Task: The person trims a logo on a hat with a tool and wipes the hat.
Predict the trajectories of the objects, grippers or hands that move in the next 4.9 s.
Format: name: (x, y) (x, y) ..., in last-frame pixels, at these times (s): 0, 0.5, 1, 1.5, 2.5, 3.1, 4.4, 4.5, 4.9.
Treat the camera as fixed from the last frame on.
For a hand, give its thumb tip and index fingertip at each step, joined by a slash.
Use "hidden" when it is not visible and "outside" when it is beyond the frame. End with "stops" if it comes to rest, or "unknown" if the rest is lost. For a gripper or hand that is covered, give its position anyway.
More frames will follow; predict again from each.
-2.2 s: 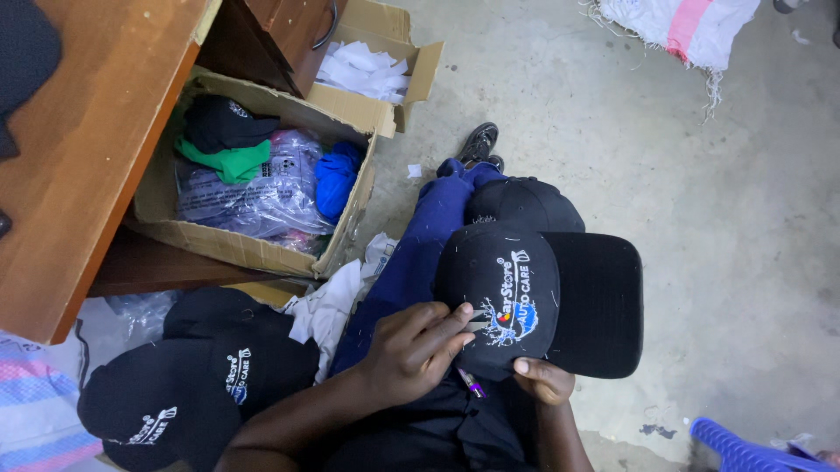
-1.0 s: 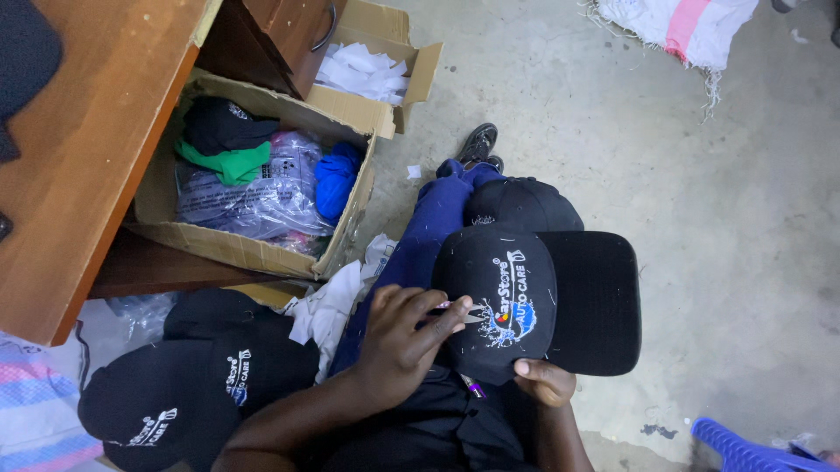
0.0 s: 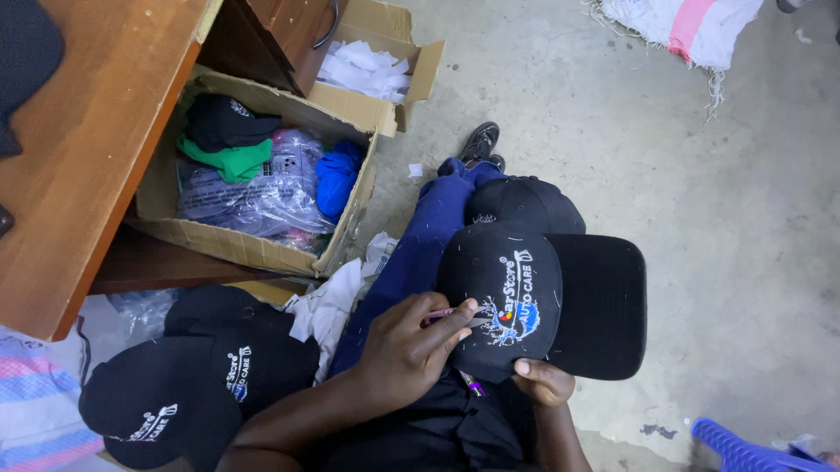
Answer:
pink thread snips: (461, 317) (467, 313) (469, 317) (464, 310) (470, 315) (461, 315) (474, 322) stops
left hand: (465, 338)/(475, 310) (467, 327)/(471, 299) (472, 332)/(476, 310) (456, 322)/(469, 302) (446, 327)/(478, 318) (448, 326)/(475, 315) (470, 343)/(487, 319) (473, 343)/(488, 315) (481, 348)/(486, 314)
right hand: (521, 367)/(511, 349) (512, 362)/(502, 347) (507, 365)/(516, 365) (509, 368)/(514, 331) (537, 373)/(530, 339) (536, 373)/(529, 325) (528, 373)/(531, 377) (524, 372)/(521, 360) (522, 371)/(518, 363)

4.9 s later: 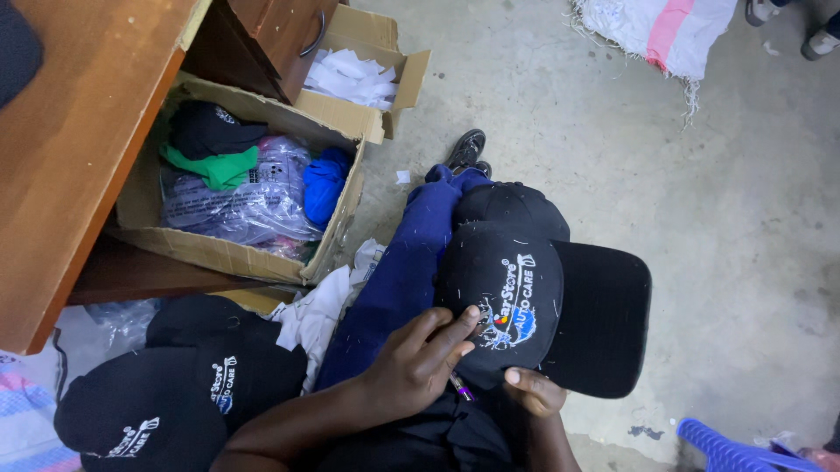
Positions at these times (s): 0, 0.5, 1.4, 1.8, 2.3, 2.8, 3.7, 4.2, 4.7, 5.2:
black cap with CarStore logo: (538, 309) (537, 311) (524, 306) (517, 304) (518, 308) (522, 306) (516, 306) stops
pink thread snips: (467, 325) (468, 326) (467, 316) (451, 310) (454, 311) (460, 309) (447, 305) (448, 304) (456, 304) (449, 311)
left hand: (470, 353)/(473, 319) (467, 345)/(476, 321) (454, 336)/(476, 310) (438, 320)/(471, 309) (459, 325)/(473, 309) (463, 323)/(478, 307) (444, 316)/(465, 307) (450, 317)/(468, 305) (457, 318)/(469, 304) (444, 323)/(472, 312)
right hand: (511, 375)/(506, 367) (512, 377)/(497, 377) (508, 370)/(508, 350) (511, 369)/(504, 333) (509, 374)/(508, 336) (512, 373)/(512, 331) (505, 373)/(514, 331) (503, 372)/(506, 348) (503, 370)/(522, 325) (505, 363)/(526, 306)

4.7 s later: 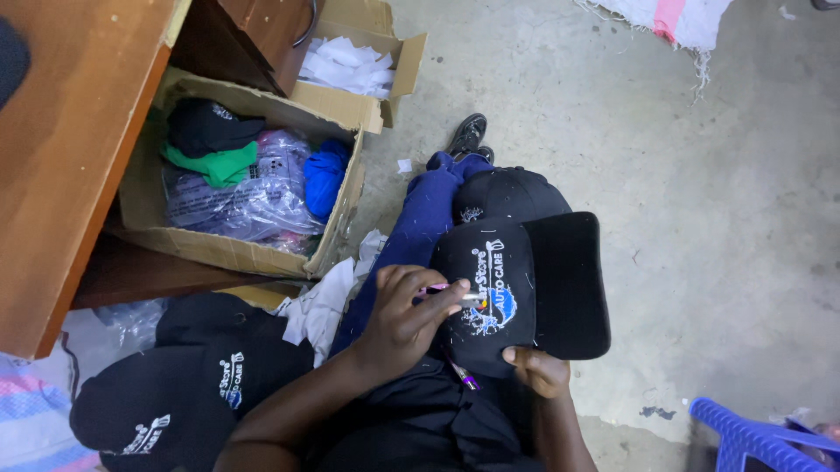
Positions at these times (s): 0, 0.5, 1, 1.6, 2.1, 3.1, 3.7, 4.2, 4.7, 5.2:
right hand: (508, 356)/(525, 310) (508, 349)/(528, 292) (509, 346)/(528, 296) (505, 352)/(509, 342) (509, 349)/(522, 300) (500, 349)/(506, 314) (496, 350)/(508, 298) (498, 352)/(500, 332) (490, 345)/(505, 298) (491, 346)/(506, 296)

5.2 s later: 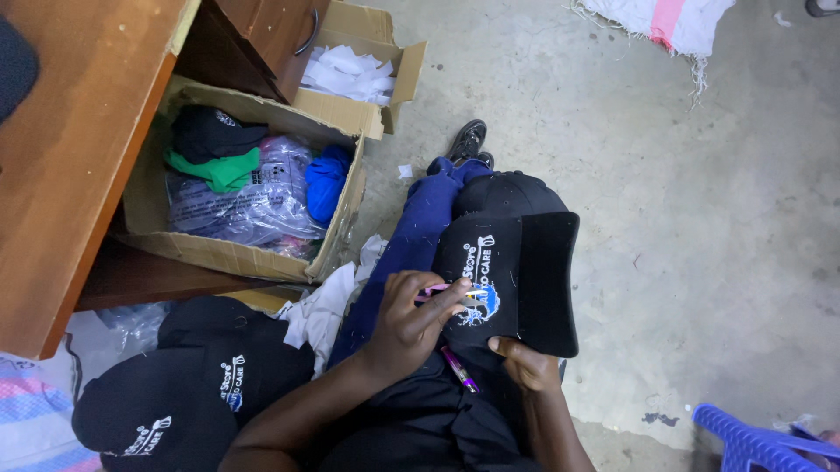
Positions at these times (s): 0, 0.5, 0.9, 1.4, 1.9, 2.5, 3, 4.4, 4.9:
right hand: (490, 348)/(506, 299) (492, 349)/(505, 300) (493, 348)/(500, 301) (489, 350)/(495, 328) (488, 351)/(501, 307) (494, 339)/(498, 299) (505, 328)/(516, 294) (495, 334)/(504, 309) (497, 333)/(514, 296)

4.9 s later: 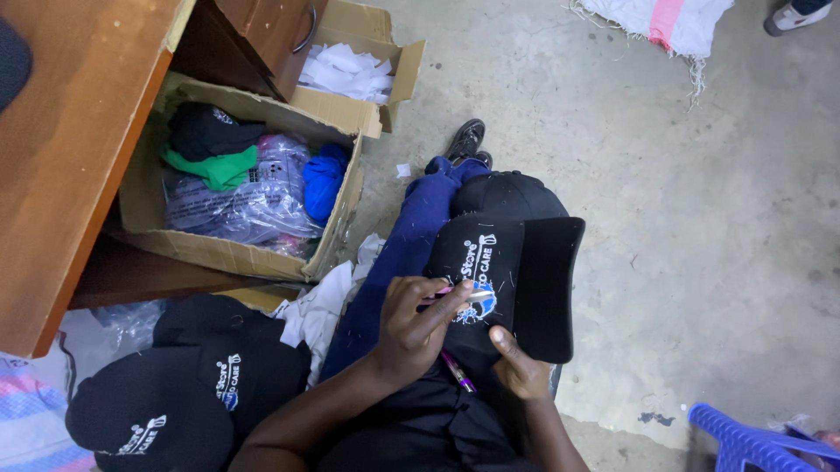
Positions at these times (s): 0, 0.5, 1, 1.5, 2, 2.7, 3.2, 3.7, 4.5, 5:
black cap with CarStore logo: (503, 290) (505, 280) (505, 281) (515, 280) (518, 282) (505, 287) (495, 289) (527, 282) (526, 284) (529, 289)
pink thread snips: (455, 294) (461, 305) (476, 314) (478, 312) (480, 309) hidden hidden hidden hidden (466, 305)
left hand: (455, 305)/(469, 292) (470, 322)/(474, 305) (484, 337)/(476, 313) (481, 332)/(477, 314) (484, 332)/(479, 313) (464, 382)/(480, 364) (439, 384)/(465, 394) (487, 340)/(513, 308) (402, 256)/(396, 222) (463, 327)/(466, 298)
right hand: (494, 334)/(511, 297) (502, 324)/(500, 295) (509, 331)/(509, 314) (515, 335)/(525, 315) (511, 336)/(521, 315) (512, 326)/(508, 322) (484, 333)/(483, 329) (513, 331)/(503, 326) (504, 348)/(501, 327) (497, 348)/(487, 340)

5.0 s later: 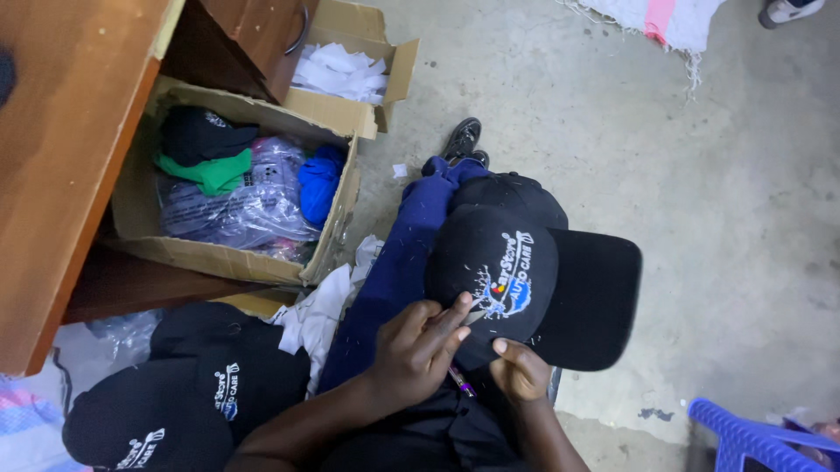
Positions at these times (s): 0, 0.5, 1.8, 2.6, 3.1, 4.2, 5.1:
black cap with CarStore logo: (528, 290) (534, 294) (531, 289) (533, 292) (534, 290) (510, 295) (532, 291)
pink thread snips: (465, 313) (468, 319) (460, 314) (457, 311) (458, 311) (452, 312) (447, 319)
left hand: (463, 335)/(465, 306) (466, 341)/(467, 307) (459, 329)/(460, 305) (462, 329)/(470, 302) (459, 324)/(467, 301) (451, 334)/(468, 307) (443, 341)/(456, 311)
right hand: (496, 350)/(487, 343) (498, 357)/(485, 348) (497, 355)/(497, 361) (496, 350)/(486, 315) (502, 356)/(497, 342) (495, 363)/(484, 324) (511, 358)/(491, 321)

